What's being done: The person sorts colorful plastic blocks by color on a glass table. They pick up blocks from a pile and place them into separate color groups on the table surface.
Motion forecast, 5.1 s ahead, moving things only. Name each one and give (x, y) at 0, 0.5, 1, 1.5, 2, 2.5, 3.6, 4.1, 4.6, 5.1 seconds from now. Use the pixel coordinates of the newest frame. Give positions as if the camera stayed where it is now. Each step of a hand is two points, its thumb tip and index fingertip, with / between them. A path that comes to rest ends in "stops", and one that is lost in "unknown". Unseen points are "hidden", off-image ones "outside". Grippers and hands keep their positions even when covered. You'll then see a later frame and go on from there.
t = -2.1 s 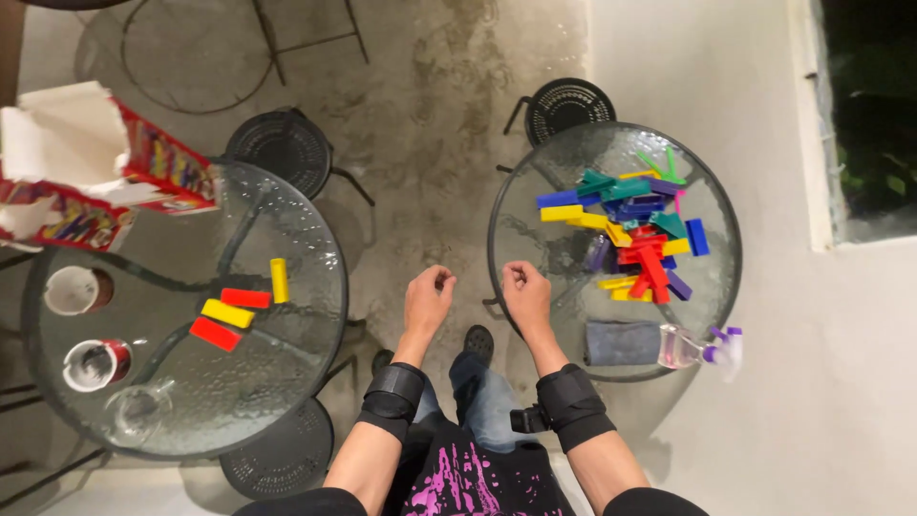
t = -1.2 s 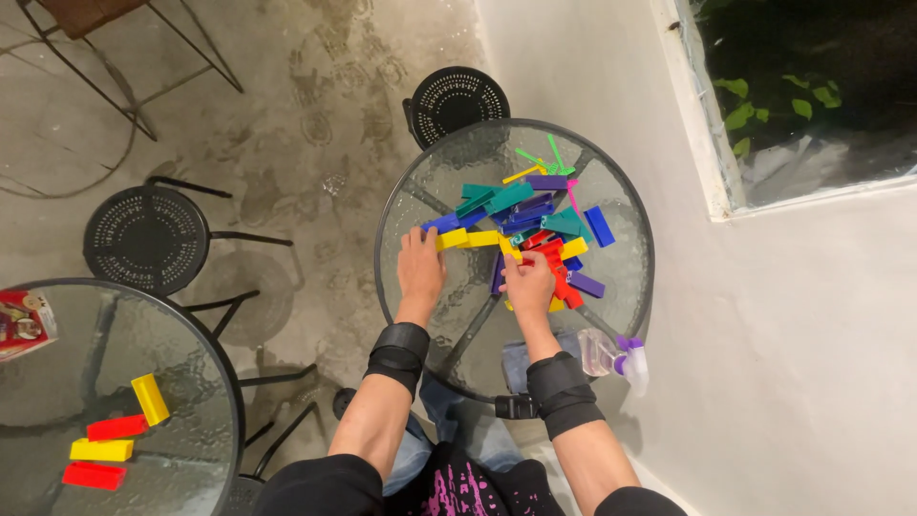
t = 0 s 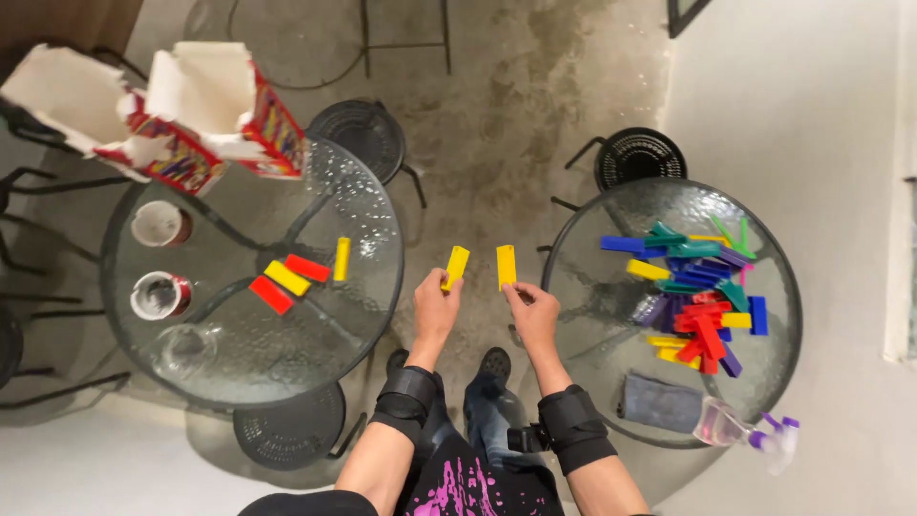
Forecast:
yellow block: (454, 267) (304, 291) (264, 288) stops
yellow block: (506, 267) (365, 277) (300, 274) stops
yellow block: (648, 269) (648, 269) (648, 269) (648, 269) (648, 269) (648, 269) (615, 295) (503, 279) (340, 280) (310, 271)
red block: (709, 337) (709, 337) (709, 337) (709, 337) (709, 337) (709, 337) (680, 330) (544, 297) (394, 278) (309, 238)
left hand: (464, 282)/(448, 281) (306, 309)/(303, 313) (274, 320)/(260, 306) (358, 291)/(356, 302) (513, 287)/(508, 284) (626, 295)/(629, 276) (606, 303)/(604, 299) (501, 293)/(493, 295) (340, 297)/(340, 300) (285, 298)/(272, 290)
right hand: (507, 286)/(514, 285) (374, 295)/(379, 292) (320, 297)/(322, 279) (403, 283)/(405, 278) (563, 291)/(557, 299) (685, 324)/(698, 321) (667, 325)/(684, 331) (534, 301)/(545, 305) (394, 289)/(400, 286) (332, 284)/(338, 259)

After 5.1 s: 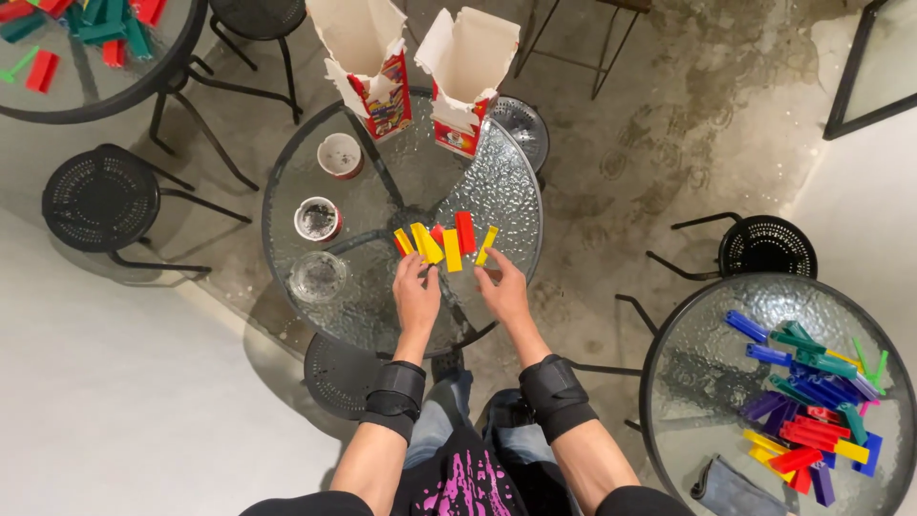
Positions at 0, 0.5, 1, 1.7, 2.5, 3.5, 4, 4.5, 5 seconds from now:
blue block: (747, 325) (747, 325) (747, 325) (747, 325) (690, 317) (441, 249) (399, 219) stops
blue block: (768, 354) (768, 354) (768, 354) (768, 354) (736, 347) (509, 255) (439, 238) (424, 273) (424, 273)
left hand: (433, 266)/(422, 254) (508, 276)/(506, 275) (646, 321)/(640, 318) (732, 334)/(743, 315) (683, 331)/(676, 328) (445, 270)/(440, 275) (417, 259)/(404, 244) (495, 263)/(485, 275) (645, 318)/(632, 319)
right hand: (476, 269)/(486, 247) (551, 288)/(554, 279) (683, 349)/(686, 346) (748, 365)/(738, 366) (726, 348)/(726, 357) (515, 276)/(515, 274) (451, 257)/(454, 238) (542, 275)/(538, 273) (689, 350)/(683, 350)

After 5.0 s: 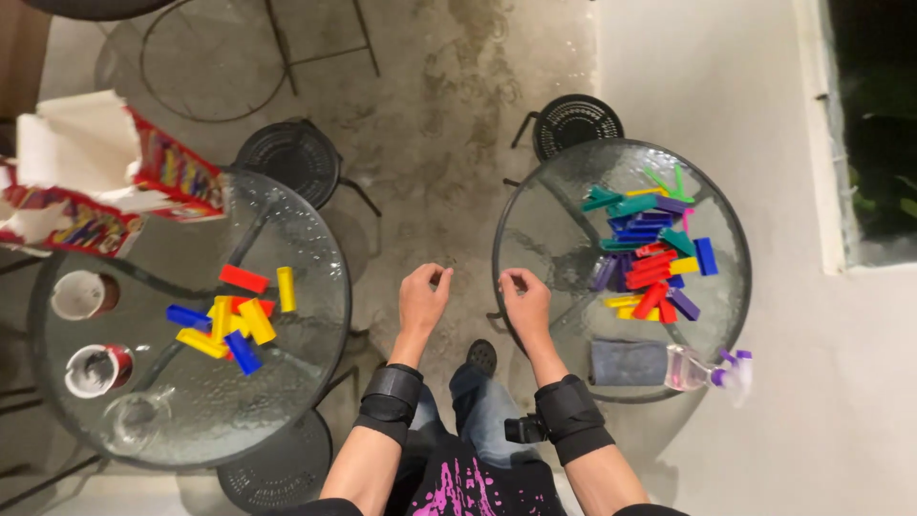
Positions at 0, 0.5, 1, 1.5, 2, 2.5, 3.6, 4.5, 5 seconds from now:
red block: (648, 277) (648, 277) (648, 277) (648, 277) (646, 265) (541, 258) (213, 317) (194, 271) (194, 271)
red block: (649, 301) (647, 295) (645, 289) (643, 284) (641, 288) (566, 272) (283, 286) (265, 286) (265, 286)
left hand: (449, 269)/(442, 276) (575, 255)/(570, 244) (635, 271)/(630, 268) (631, 271)/(624, 265) (636, 270)/(630, 262) (536, 270)/(529, 265) (202, 339)/(203, 342) (315, 293)/(316, 297) (486, 283)/(481, 284)
right hand: (503, 273)/(503, 273) (632, 281)/(635, 285) (646, 283)/(638, 291) (639, 292)/(634, 297) (642, 296)/(639, 300) (566, 280)/(570, 282) (284, 302)/(290, 295) (377, 284)/(380, 278) (534, 295)/(537, 292)

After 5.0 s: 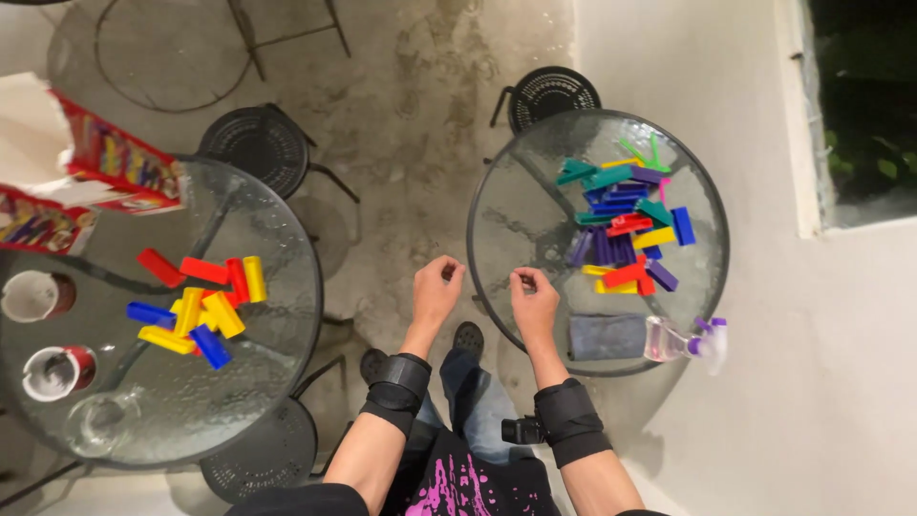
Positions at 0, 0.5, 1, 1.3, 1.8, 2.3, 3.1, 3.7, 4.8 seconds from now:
purple block: (579, 248) (579, 248) (582, 246) (565, 248) (490, 256) (330, 285) (178, 307) (157, 287) (157, 287)
red block: (623, 275) (623, 275) (623, 279) (620, 279) (558, 257) (395, 265) (232, 284) stops
left hand: (463, 265)/(458, 266) (571, 273)/(560, 262) (580, 262)/(568, 253) (563, 260)/(553, 251) (487, 268)/(477, 259) (331, 301)/(322, 296) (170, 331)/(170, 328) (222, 306)/(228, 310) (549, 257)/(544, 245)
right hand: (513, 275)/(516, 272) (604, 282)/(631, 278) (617, 278)/(642, 280) (613, 278)/(618, 291) (554, 260)/(561, 264) (393, 281)/(400, 270) (242, 296)/(245, 287) (290, 287)/(292, 277) (594, 269)/(605, 263)

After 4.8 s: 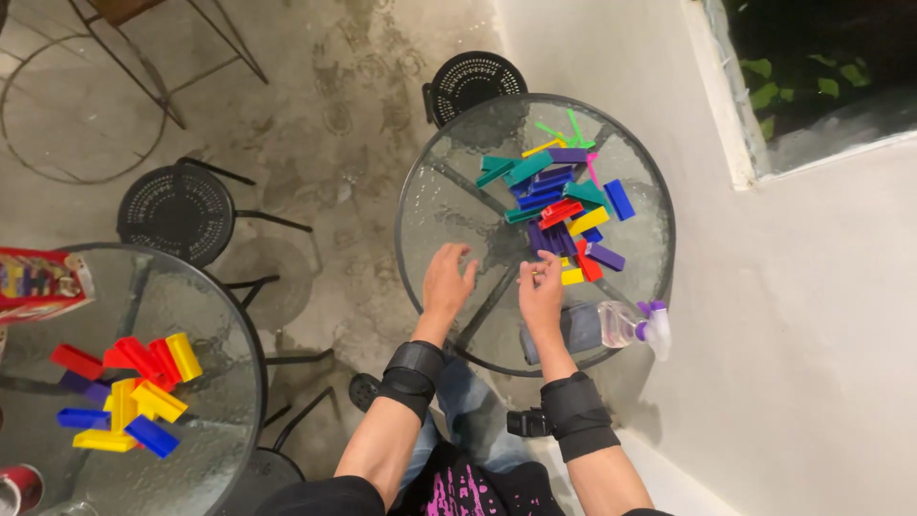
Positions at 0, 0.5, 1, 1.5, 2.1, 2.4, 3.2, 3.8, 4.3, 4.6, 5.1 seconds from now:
teal block: (523, 214) (528, 211) (521, 218) (417, 250) (221, 348) (200, 381) stops
red block: (560, 214) (560, 214) (565, 227) (471, 250) (278, 319) (243, 335) (200, 337) stops
left hand: (475, 262)/(467, 250) (514, 232)/(512, 205) (508, 231)/(503, 220) (416, 269)/(401, 270) (223, 368)/(213, 357) (200, 402)/(192, 394) (215, 361)/(221, 376) (360, 299)/(357, 299) (487, 250)/(480, 235) (518, 223)/(511, 202) (515, 230)/(511, 222)
right hand: (526, 263)/(537, 253) (532, 232)/(549, 209) (546, 236)/(559, 232) (465, 267)/(481, 255) (280, 337)/(285, 322) (247, 353)/(252, 339) (272, 326)/(278, 328) (425, 281)/(430, 285) (538, 247)/(556, 233) (548, 222)/(565, 202) (539, 226)/(547, 229)

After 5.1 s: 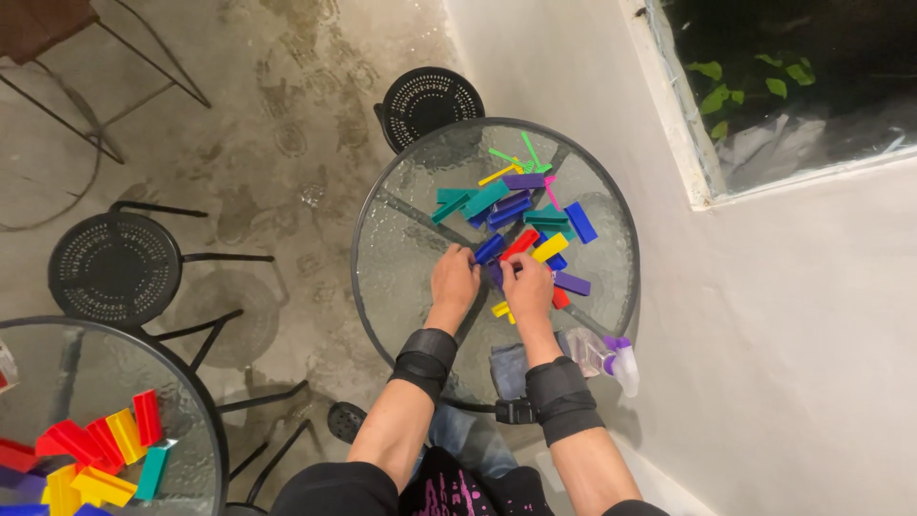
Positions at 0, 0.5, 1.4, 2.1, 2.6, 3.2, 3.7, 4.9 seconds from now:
blue block: (489, 249) (392, 285) (91, 469) outside stops
red block: (519, 245) (443, 266) (173, 399) (77, 374) stops
teal block: (450, 206) (450, 206) (450, 206) (450, 206) (450, 206) (450, 206) (447, 206) (310, 301)
teal block: (486, 198) (486, 198) (486, 198) (486, 198) (486, 198) (486, 198) (486, 198) (375, 270)
left hand: (477, 265)/(472, 257) (389, 308)/(385, 308) (89, 500)/(97, 500) (37, 510)/(24, 511) (158, 430)/(167, 436) (380, 314)/(370, 307) (444, 238)/(428, 211) (310, 334)/(298, 324)
right hand: (501, 262)/(509, 263) (430, 292)/(439, 292) (164, 440)/(171, 427) (108, 436)/(103, 415) (233, 390)/(240, 380) (441, 303)/(446, 294) (475, 227)/(491, 197) (383, 301)/(394, 297)

